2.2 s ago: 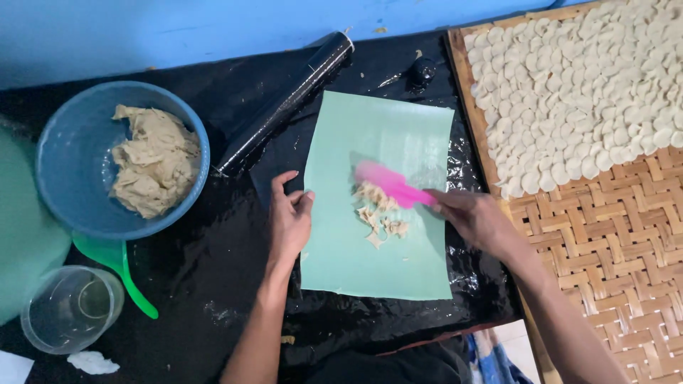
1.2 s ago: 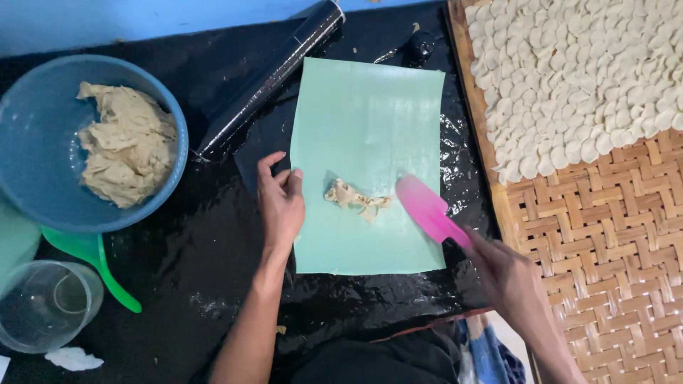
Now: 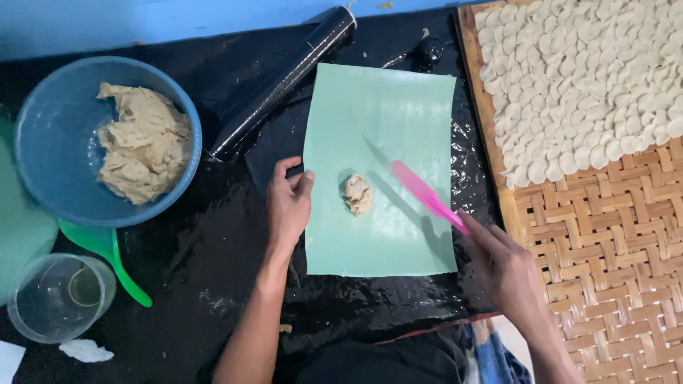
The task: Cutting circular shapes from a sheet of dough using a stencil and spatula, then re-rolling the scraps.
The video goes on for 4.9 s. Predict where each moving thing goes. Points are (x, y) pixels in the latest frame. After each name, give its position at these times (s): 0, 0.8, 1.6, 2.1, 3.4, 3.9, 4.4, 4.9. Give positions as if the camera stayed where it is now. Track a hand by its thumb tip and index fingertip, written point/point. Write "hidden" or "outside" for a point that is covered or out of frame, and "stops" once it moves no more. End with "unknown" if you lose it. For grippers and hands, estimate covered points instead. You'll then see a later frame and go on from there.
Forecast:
pink spatula: (439, 207) (432, 211) (507, 136) (504, 146) stops
black rolling pin: (282, 84) (282, 84) (294, 69) (370, 181) (361, 155) (373, 210) (371, 191) (366, 228)
gathered dough scraps: (356, 194) (356, 194) (356, 194) (356, 194) (358, 188) (359, 185) (358, 180) (349, 189)
left hand: (311, 173)/(301, 162) (312, 176)/(310, 166) (270, 123)/(247, 87) (310, 207)/(319, 173) (335, 174)/(332, 137) (345, 228)/(337, 188) (349, 156)/(323, 106) (334, 245)/(332, 209)
right hand: (470, 240)/(465, 211) (460, 244)/(457, 218) (506, 171)/(533, 149) (470, 195)/(484, 167) (412, 101)/(423, 81) (398, 204)/(411, 166) (395, 138)/(418, 99) (389, 234)/(405, 194)

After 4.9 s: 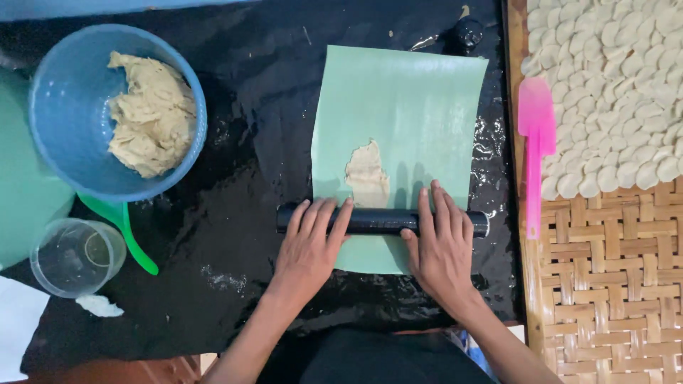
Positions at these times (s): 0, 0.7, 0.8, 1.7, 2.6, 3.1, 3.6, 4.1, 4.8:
black rolling pin: (382, 222) (390, 181) (388, 174) (388, 172) (389, 224) (389, 184) (390, 221) (394, 181) (387, 207)
gathered dough scraps: (367, 181) (380, 184) (378, 186) (379, 190) (371, 195) (379, 194) (373, 195) (379, 202) (369, 192)
left hand: (348, 236)/(348, 200) (366, 194)/(351, 149) (369, 177)/(347, 132) (360, 194)/(359, 157) (370, 254)/(353, 212) (377, 157)/(355, 113) (351, 238)/(347, 204) (373, 148)/(349, 99) (347, 226)/(349, 201)
right hand: (406, 231)/(426, 190) (419, 173)/(433, 136) (417, 154)/(425, 118) (418, 132)/(440, 95) (420, 246)/(436, 209) (418, 148)/(433, 108) (415, 230)/(432, 198) (410, 155)/(427, 114) (405, 213)/(433, 174)

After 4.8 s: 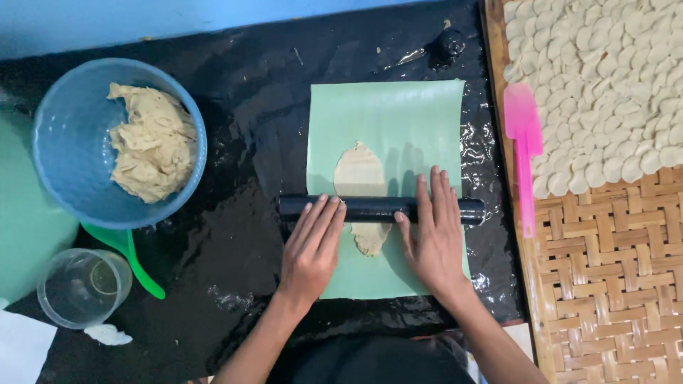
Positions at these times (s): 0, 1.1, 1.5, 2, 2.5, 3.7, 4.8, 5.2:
black rolling pin: (381, 209) (389, 101) (393, 95) (390, 123) (394, 186) (383, 212) (390, 193) (390, 198)
light green plastic mat: (385, 189) (385, 189) (385, 189) (385, 189) (385, 189) (387, 166) (387, 114) (387, 114)
gathered dough scraps: (363, 195) (366, 167) (367, 170) (373, 174) (373, 187) (364, 163) (363, 112) (362, 123)
left hand: (343, 230)/(343, 205) (347, 124)/(341, 85) (348, 122)/(342, 85) (373, 164)/(334, 100) (361, 205)/(340, 158) (338, 227)/(337, 194) (355, 244)/(345, 206) (345, 210)/(348, 179)
right hand: (399, 214)/(424, 175) (408, 16)/(411, 14) (388, 56)/(388, 43) (394, 112)/(412, 63) (419, 210)/(420, 176) (400, 276)/(389, 261) (411, 218)/(422, 179) (416, 218)/(412, 190)

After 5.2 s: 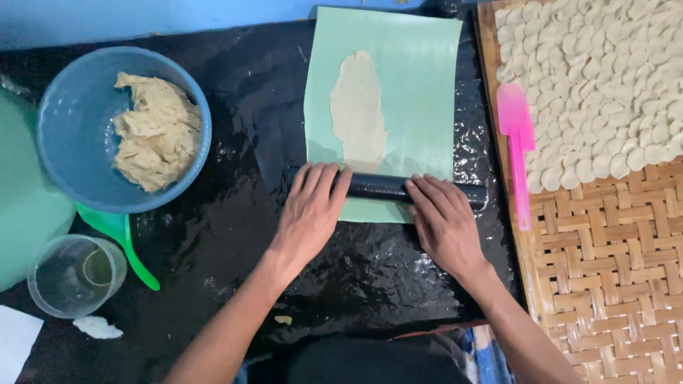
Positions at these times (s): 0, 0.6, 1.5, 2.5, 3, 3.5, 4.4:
black rolling pin: (387, 188) (387, 132) (392, 184) (384, 129) (391, 177) (387, 175) (391, 226)
gathered dough scraps: (359, 115) (362, 113) (361, 110) (359, 107) (361, 115) (357, 120) (356, 132)
left hand: (343, 200)/(346, 169) (356, 99)/(334, 55) (346, 201)/(349, 172) (347, 116)/(326, 76) (330, 211)/(339, 170) (339, 193)/(346, 156) (348, 250)/(346, 216)
right hand: (413, 207)/(410, 178) (404, 85)/(413, 48) (412, 205)/(430, 166) (399, 110)/(421, 68) (400, 222)/(421, 176) (405, 156)/(412, 132) (415, 240)/(415, 216)

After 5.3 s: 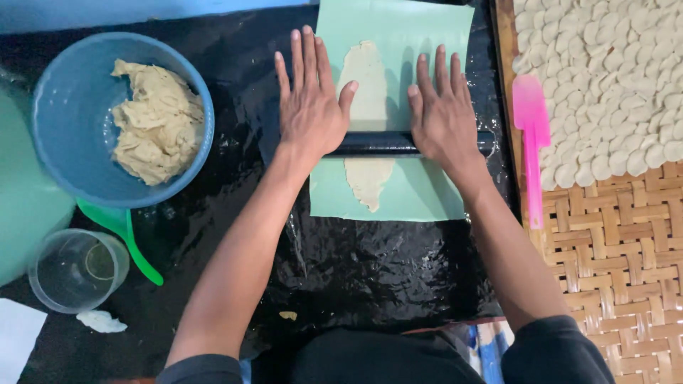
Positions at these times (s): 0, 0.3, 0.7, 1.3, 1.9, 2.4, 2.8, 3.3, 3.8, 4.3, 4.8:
pink spatula: (531, 146) (531, 146) (531, 146) (531, 146) (542, 144) (404, 122) (136, 115) (127, 154) (150, 156) (173, 155) (161, 168)
black rolling pin: (387, 144) (393, 174) (398, 216) (289, 139) (284, 137) (274, 123) stops
light green plastic mat: (390, 110) (390, 110) (390, 110) (397, 127) (377, 152) stops
gathered dough scraps: (366, 125) (365, 122) (371, 127) (375, 143) (355, 167) stops
left hand: (354, 86)/(317, 40) (357, 153)/(325, 109) (350, 241)/(339, 203) (292, 204)/(255, 187) (265, 201)/(258, 201) (259, 187)/(253, 184) (152, 145)/(169, 142) (126, 142)/(112, 137) (163, 135)/(157, 152) (182, 129)/(176, 148) (166, 140)/(179, 140)
right hand: (414, 93)/(422, 61) (414, 160)/(430, 119) (421, 250)/(436, 214) (438, 240)/(423, 214) (530, 202)/(558, 185) (417, 194)/(414, 186) (198, 197)/(207, 190) (215, 110)/(222, 99) (213, 115)/(214, 85) (216, 113)/(222, 81) (222, 112)/(223, 86)

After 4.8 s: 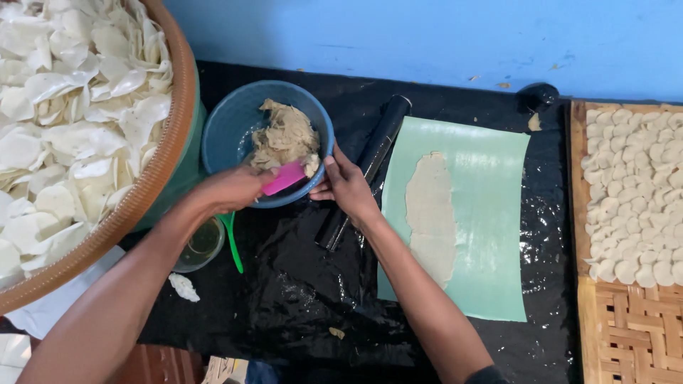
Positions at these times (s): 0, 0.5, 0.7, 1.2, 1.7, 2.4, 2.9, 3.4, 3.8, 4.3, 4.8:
pink spatula: (259, 189) (379, 268) (423, 290) (416, 276) (414, 276) (363, 220) (332, 193) stops
black rolling pin: (365, 173) (365, 173) (365, 173) (365, 173) (365, 173) (365, 173) (371, 184) (450, 258) (440, 268) (445, 258) (439, 291)
small lump of dough: (311, 164) (454, 249) (495, 282) (494, 273) (494, 273) (479, 272) (479, 272) (479, 272) (471, 257) (471, 246) (463, 262)
left hand: (278, 168)/(281, 170) (387, 260)/(375, 265) (426, 287)/(415, 288) (408, 286)/(433, 255) (404, 294)/(430, 259) (377, 250)/(388, 208) (368, 235)/(347, 204) (391, 269)/(413, 239) (406, 275)/(424, 242) (435, 258)/(429, 211) (415, 329)/(419, 288)
right hand: (328, 157)/(331, 137) (483, 270)/(484, 245) (526, 317)/(537, 299) (498, 318)/(525, 302) (496, 311)/(525, 297) (492, 307)/(518, 295) (492, 306)/(515, 297) (537, 290)/(559, 269) (496, 273)/(509, 241) (503, 249)/(522, 217) (485, 337)/(502, 304)

